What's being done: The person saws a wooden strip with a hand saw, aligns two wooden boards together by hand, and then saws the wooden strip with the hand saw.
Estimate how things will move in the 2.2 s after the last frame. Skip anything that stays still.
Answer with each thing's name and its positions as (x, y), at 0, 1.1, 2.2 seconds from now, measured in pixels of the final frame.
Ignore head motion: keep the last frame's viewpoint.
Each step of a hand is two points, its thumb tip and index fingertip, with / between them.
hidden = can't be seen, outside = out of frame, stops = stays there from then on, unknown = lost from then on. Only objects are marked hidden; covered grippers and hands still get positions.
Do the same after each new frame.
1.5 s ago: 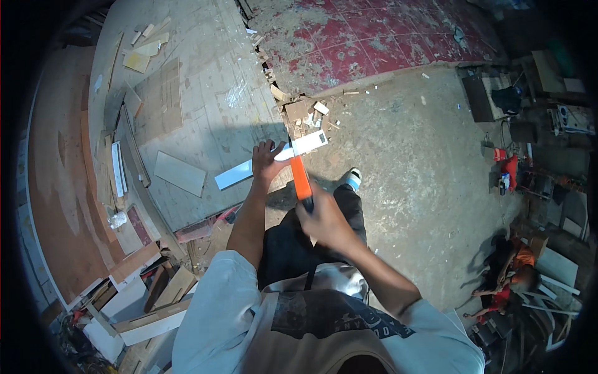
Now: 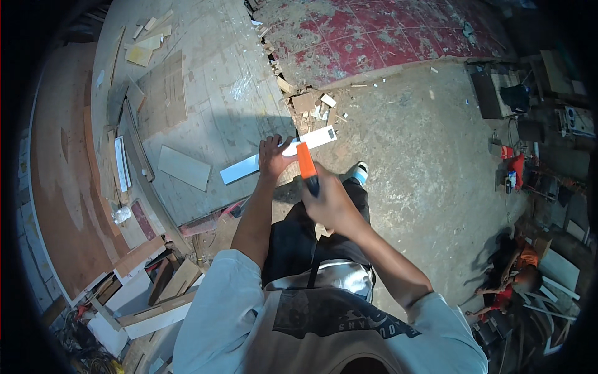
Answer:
hand saw with orange and black handle: (306, 161) (313, 131) (305, 138)
left hand: (296, 154)/(290, 138) (307, 153)/(303, 135) (300, 149)/(294, 132)
right hand: (306, 186)/(303, 173) (312, 151)/(310, 140) (305, 159)/(304, 149)

